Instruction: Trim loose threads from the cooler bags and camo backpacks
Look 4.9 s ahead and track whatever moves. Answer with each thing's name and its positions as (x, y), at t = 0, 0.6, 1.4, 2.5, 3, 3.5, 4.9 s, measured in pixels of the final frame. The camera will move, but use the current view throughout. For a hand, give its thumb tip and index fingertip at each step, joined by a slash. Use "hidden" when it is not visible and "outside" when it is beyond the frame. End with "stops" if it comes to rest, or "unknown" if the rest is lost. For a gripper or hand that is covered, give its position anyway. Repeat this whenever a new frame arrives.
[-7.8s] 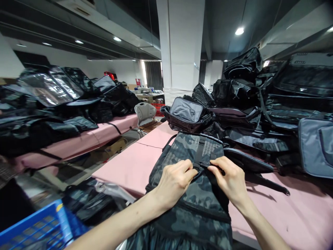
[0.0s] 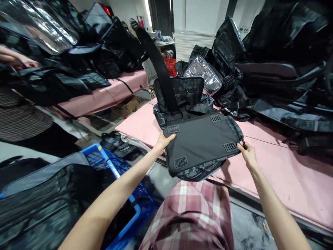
camo backpack: (195, 135) (216, 151) (216, 165) (213, 170) (219, 178) (230, 192) (226, 184)
small black thread snips: (243, 144) (287, 180) (279, 193) (285, 190) hidden hidden (280, 206)
left hand: (177, 134)/(173, 131) (182, 139)/(176, 124) (173, 158)/(172, 158) (169, 166)/(168, 162) unknown
right hand: (237, 143)/(239, 146) (278, 171)/(272, 167) (271, 187)/(268, 191) (274, 186)/(271, 184) unknown

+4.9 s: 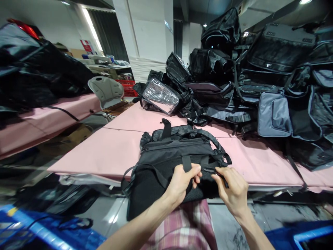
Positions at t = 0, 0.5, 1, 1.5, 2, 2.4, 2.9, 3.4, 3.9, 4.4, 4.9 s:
small black thread snips: (211, 171) (219, 171) (220, 165) (216, 165) (217, 165) (221, 166) (219, 166) (219, 167) (234, 169) (238, 163) (222, 163)
left hand: (203, 166)/(201, 173) (203, 166)/(203, 169) (206, 162)/(203, 165) (210, 166)/(208, 171) (213, 167)/(211, 173) (212, 166)/(209, 173) (214, 166)/(211, 174) (213, 166)/(212, 171) (211, 165)/(209, 173) (217, 174)/(212, 183) (210, 165)/(208, 170)
right hand: (218, 175)/(217, 172) (213, 169)/(209, 171) (222, 167)/(222, 162) (222, 169)/(221, 165) (223, 170)/(222, 165) (228, 171)/(226, 166) (225, 170)/(224, 165) (220, 167)/(220, 164) (227, 166)/(226, 169) (228, 162)/(225, 159) (215, 164)/(215, 160)

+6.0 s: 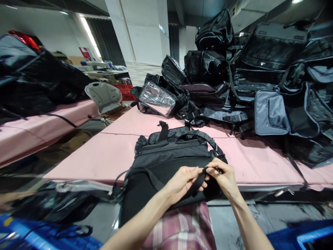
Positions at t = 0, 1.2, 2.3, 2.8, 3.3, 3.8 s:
camo backpack: (170, 172) (171, 172) (179, 171) (180, 166) (191, 142) (196, 145)
small black thread snips: (217, 170) (210, 168) (228, 170) (231, 152) (223, 155) (244, 167)
left hand: (205, 171)/(208, 176) (206, 170)/(206, 170) (129, 169)/(131, 162) (139, 178)/(136, 167) (172, 154)/(176, 147) (214, 138)/(204, 141)
right hand: (206, 168)/(205, 171) (215, 171)/(213, 167) (224, 169)/(226, 167) (224, 153)/(223, 155) (216, 148)/(212, 145) (243, 158)/(240, 157)

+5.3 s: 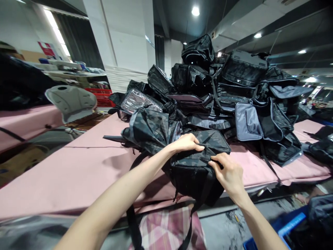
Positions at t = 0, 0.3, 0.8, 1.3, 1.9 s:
camo backpack: (182, 154) (182, 154) (181, 154) (181, 155) (168, 174)
small black thread snips: (214, 162) (212, 161) (211, 161) (213, 161) (229, 148)
left hand: (205, 148)/(193, 150) (205, 149)/(193, 150) (205, 149)/(192, 150) (204, 149)/(192, 151) (148, 180)/(160, 175)
right hand: (213, 160)/(213, 160) (209, 159)/(209, 160) (208, 160)/(208, 160) (209, 159)/(209, 160) (221, 148)/(221, 143)

